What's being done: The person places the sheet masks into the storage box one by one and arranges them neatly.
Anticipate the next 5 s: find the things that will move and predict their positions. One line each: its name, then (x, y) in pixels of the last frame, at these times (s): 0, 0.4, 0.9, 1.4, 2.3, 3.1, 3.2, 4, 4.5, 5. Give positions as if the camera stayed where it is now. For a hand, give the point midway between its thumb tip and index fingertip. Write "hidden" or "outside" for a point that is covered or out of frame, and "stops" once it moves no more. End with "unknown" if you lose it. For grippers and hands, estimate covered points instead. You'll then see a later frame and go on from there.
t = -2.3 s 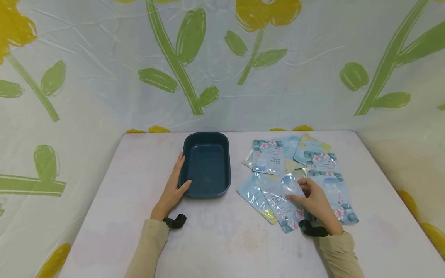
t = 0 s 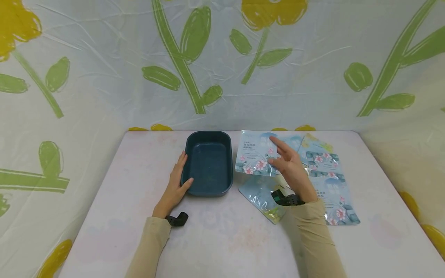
blue sheet mask packet with pink flowers: (257, 154) (244, 150) (227, 148) (216, 154) (212, 162) (208, 162) stops
right hand: (277, 148) (263, 146) (246, 144) (235, 151) (227, 157) (222, 154) (222, 154) (221, 155) (233, 144) (255, 139)

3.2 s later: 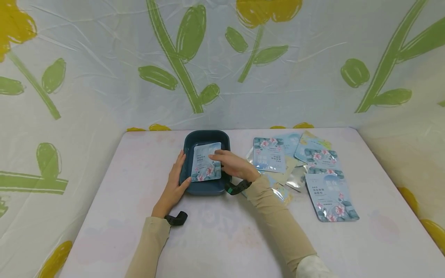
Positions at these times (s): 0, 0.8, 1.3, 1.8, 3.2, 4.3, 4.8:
right hand: (220, 153) (220, 153) (231, 142) (253, 137) (277, 151) (285, 147) (285, 148)

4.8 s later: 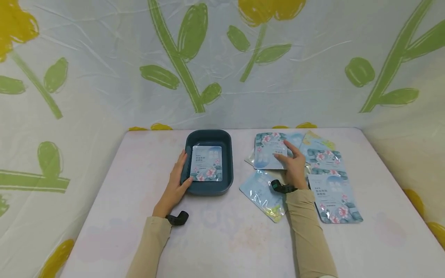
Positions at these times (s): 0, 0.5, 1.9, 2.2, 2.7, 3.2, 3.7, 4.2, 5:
blue sheet mask packet with pink flowers: (270, 151) (269, 152) (263, 146) (259, 143) (245, 140) (227, 143) (212, 151) (208, 157) (208, 160)
right hand: (287, 148) (285, 148) (281, 145) (277, 142) (265, 140) (248, 144) (231, 151) (225, 157) (224, 157)

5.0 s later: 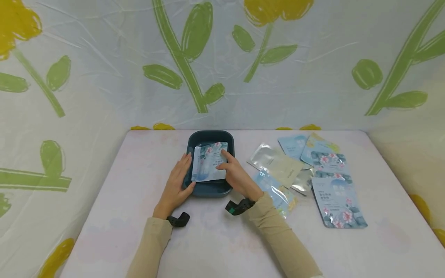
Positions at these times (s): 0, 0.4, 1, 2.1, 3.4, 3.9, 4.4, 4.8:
right hand: (226, 158) (229, 154) (224, 154) (257, 141) (283, 153) (282, 156) (289, 154) (299, 149)

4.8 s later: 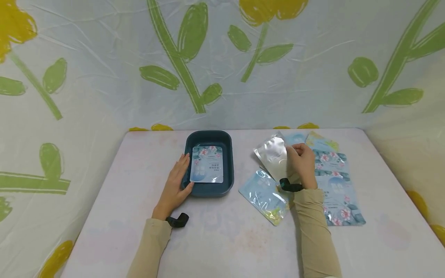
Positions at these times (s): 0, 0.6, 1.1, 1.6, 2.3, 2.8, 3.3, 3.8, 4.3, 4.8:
cream foil sheet mask packet: (277, 158) (284, 151) (271, 144) (257, 143) (229, 141) (214, 153) (209, 160) (208, 161) (207, 163) (207, 165)
right hand: (297, 148) (307, 143) (290, 140) (276, 138) (248, 140) (231, 151) (223, 160) (223, 162) (222, 157) (223, 154)

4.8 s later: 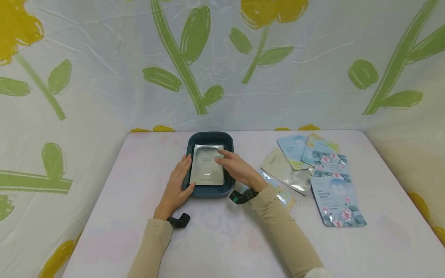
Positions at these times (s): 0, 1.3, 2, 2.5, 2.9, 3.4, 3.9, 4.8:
light blue and yellow sheet mask packet: (277, 192) (277, 192) (277, 192) (267, 196) (267, 195) (267, 192) (266, 181) (265, 170)
right hand: (224, 154) (272, 152) (269, 181) (270, 182) (269, 180) (273, 174) (276, 163) (282, 158)

